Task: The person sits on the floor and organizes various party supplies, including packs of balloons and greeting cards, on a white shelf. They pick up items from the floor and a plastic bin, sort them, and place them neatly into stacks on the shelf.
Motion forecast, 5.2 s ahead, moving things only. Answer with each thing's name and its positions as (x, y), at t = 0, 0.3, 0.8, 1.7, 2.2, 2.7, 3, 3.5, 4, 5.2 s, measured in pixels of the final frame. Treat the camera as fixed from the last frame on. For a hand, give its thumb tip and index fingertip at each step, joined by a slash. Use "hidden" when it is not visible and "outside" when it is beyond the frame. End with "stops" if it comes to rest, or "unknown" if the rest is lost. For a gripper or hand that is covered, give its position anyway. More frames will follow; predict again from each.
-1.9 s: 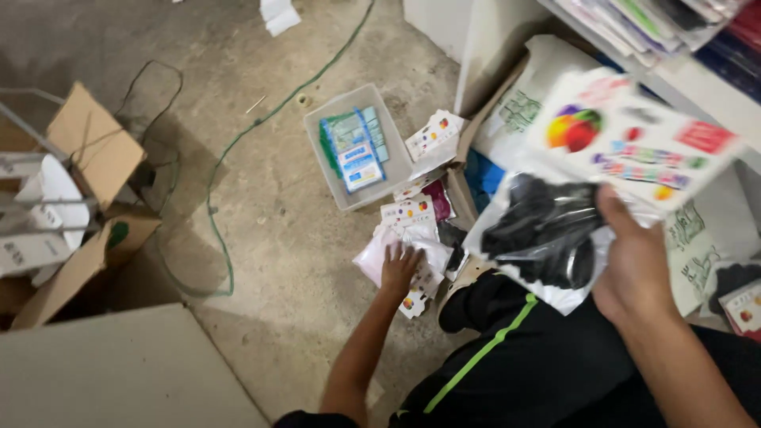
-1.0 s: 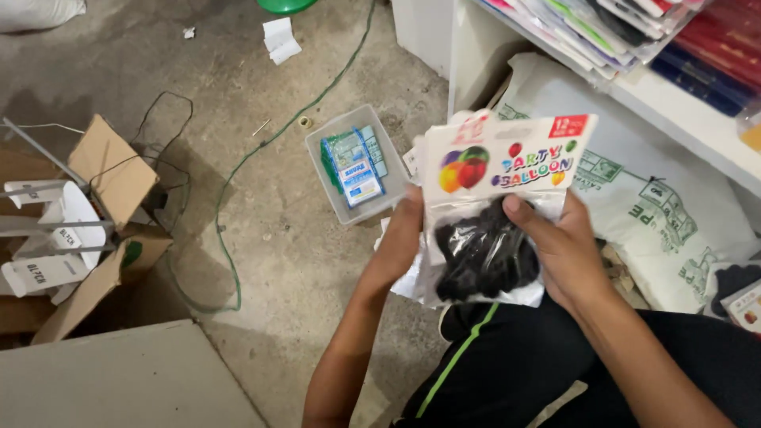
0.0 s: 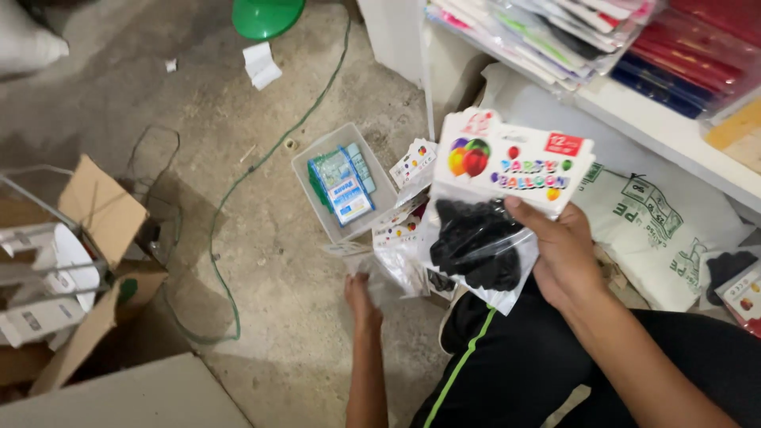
bunch of balloon packs with black balloons on top: (493, 212) (471, 240) (507, 198) (428, 219) (639, 189) (483, 204) outside outside outside outside
white balloon pack: (375, 264) (386, 222) hidden hidden hidden hidden hidden hidden hidden hidden
left hand: (366, 277)/(366, 274) (396, 247)/(381, 214) (394, 252)/(389, 249) (343, 227)/(372, 219) (491, 145)/(481, 116) (395, 154)/(404, 158) (491, 36)/outside outside outside (423, 266)/(416, 255)
right hand: (512, 205)/(513, 188) (494, 217)/(489, 197) (536, 197)/(544, 163) (451, 200)/(444, 179) (556, 156)/(548, 118) (488, 211)/(497, 142) (573, 48)/(587, 1) outside (710, 84)/(716, 49) outside/(751, 130)

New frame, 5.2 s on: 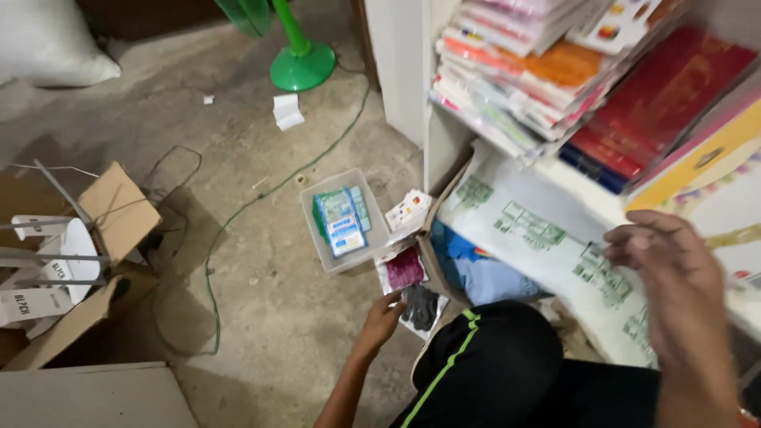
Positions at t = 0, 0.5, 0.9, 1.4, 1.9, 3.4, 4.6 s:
magenta balloon pack: (402, 264) (402, 264) (405, 257) (469, 261) (520, 261) (515, 203) (522, 147)
black balloon pack: (421, 309) (421, 309) (421, 309) (421, 309) (417, 303) (459, 161) hidden
left hand: (403, 300)/(399, 290) (393, 284)/(391, 271) (391, 261)/(395, 252) (392, 233)/(395, 227) (423, 303)/(431, 281) (446, 158)/(467, 148) (470, 166)/(476, 140)

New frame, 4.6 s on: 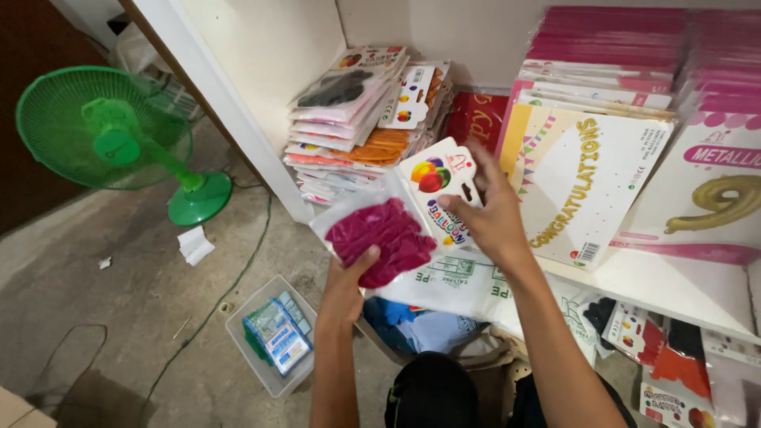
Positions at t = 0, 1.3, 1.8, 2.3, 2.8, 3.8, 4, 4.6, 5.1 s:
magenta balloon pack: (398, 220) (392, 221) (355, 65) (352, 11) (358, 77) (353, 75) (358, 80) (347, 79) (347, 79)
black balloon pack: hidden hidden hidden (348, 91) (334, 109) (325, 106) stops
left hand: (365, 248)/(366, 224) (363, 251)/(362, 237) (347, 72)/(344, 67) (339, 41)/(318, 34) (327, 96)/(279, 69) (359, 126)/(349, 113) (374, 128)/(364, 90) (314, 121)/(274, 146) (297, 108)/(278, 126)
right hand: (440, 200)/(468, 145) (447, 209)/(448, 184) (504, 167)/(505, 137) (506, 174)/(502, 148) (516, 171)/(512, 149) (535, 176)/(529, 162) (536, 176)/(531, 164) (537, 174)/(532, 161) (541, 171)/(536, 160)

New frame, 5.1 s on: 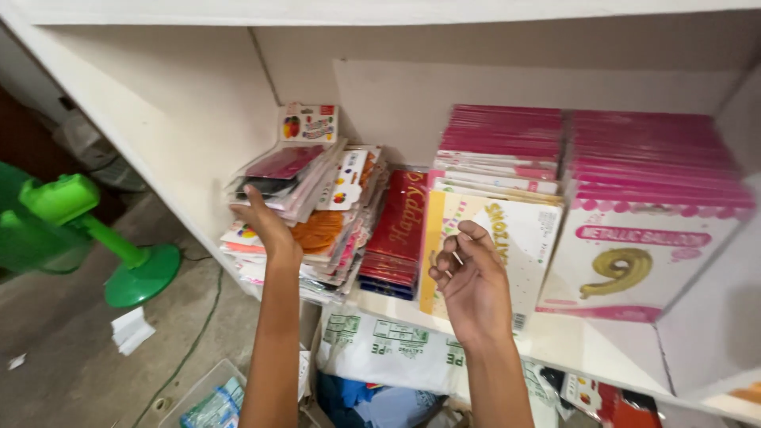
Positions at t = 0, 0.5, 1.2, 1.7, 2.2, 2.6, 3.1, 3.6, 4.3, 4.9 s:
whitish pink balloon pack: hidden hidden hidden hidden (596, 426) outside (456, 422) (438, 412) outside hidden
red balloon pack: (594, 398) hidden hidden hidden hidden hidden hidden (595, 426) outside (369, 390)
left hand: (247, 188)/(232, 203) (430, 303)/(439, 290) outside outside outside (484, 413)/(478, 421) (456, 402)/(456, 384) (456, 418)/(438, 379) (418, 424)/(395, 403) (372, 374)/(375, 370)
right hand: (465, 239)/(461, 228) (440, 292)/(441, 291) outside (577, 394)/(595, 387) outside/(626, 426) outside/(541, 427) (570, 389)/(583, 370) outside/(630, 423) outside outside

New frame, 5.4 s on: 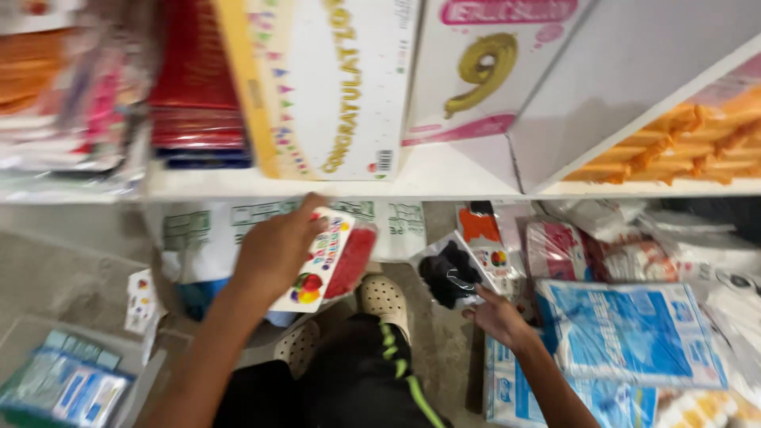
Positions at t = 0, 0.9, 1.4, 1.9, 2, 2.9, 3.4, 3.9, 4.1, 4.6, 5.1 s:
red balloon pack: (331, 259) hidden hidden (146, 201) (130, 206) (263, 273) (263, 253) (263, 239) (251, 232) (113, 407) hidden
black party balloon pack: (454, 273) (219, 231) (205, 256) (245, 214) (241, 223) (322, 278) (342, 283) (286, 285) (282, 285) outside outside
orange balloon pack: (485, 240) (485, 240) (485, 240) (485, 240) (485, 240) (485, 240) (485, 240) (477, 242) (476, 253) outside outside
left hand: (326, 232)/(321, 216) (207, 237)/(215, 218) (139, 254)/(174, 228) (102, 261)/(160, 228) (152, 261)/(171, 224) (295, 323)/(286, 270) (309, 297)/(312, 282) (273, 280)/(265, 280) (260, 275)/(263, 267) outside/(154, 417) outside
right hand: (478, 288)/(471, 278) (333, 188)/(338, 174) (276, 224)/(259, 227) (336, 174)/(349, 178) (337, 172)/(353, 170) (368, 255)/(362, 224) (402, 290)/(398, 274) (475, 268)/(473, 267) (486, 260)/(481, 254) outside outside

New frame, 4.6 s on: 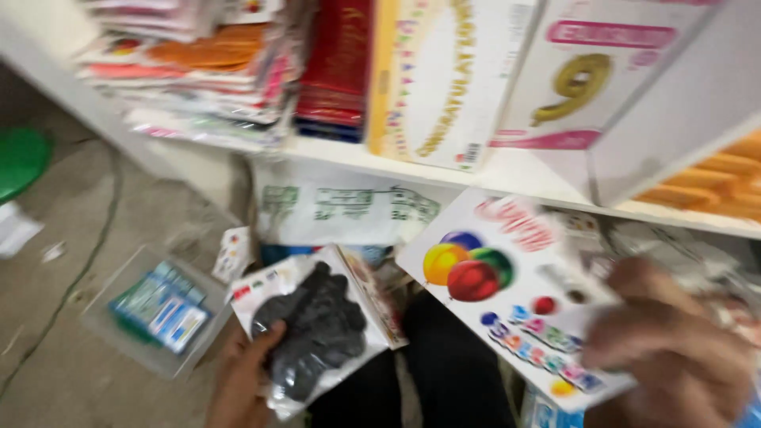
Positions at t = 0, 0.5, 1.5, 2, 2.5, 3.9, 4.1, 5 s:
red balloon pack: (256, 289) hidden hidden hidden (399, 299) (444, 330) (438, 345) hidden
black party balloon pack: (315, 327) (255, 322) (323, 335) (367, 342) hidden hidden hidden hidden
orange balloon pack: (517, 291) (302, 360) (247, 370) hidden hidden (360, 386) (358, 373) (284, 278)
left hand: (276, 326)/(277, 307) (242, 385)/(258, 363) unknown
right hand: (623, 371)/(605, 354) (391, 341)/(376, 316) outside (344, 370)/(348, 326) (435, 328)/(437, 265) (415, 390)/(388, 339) (442, 359)/(443, 267) (375, 275)/(375, 243)

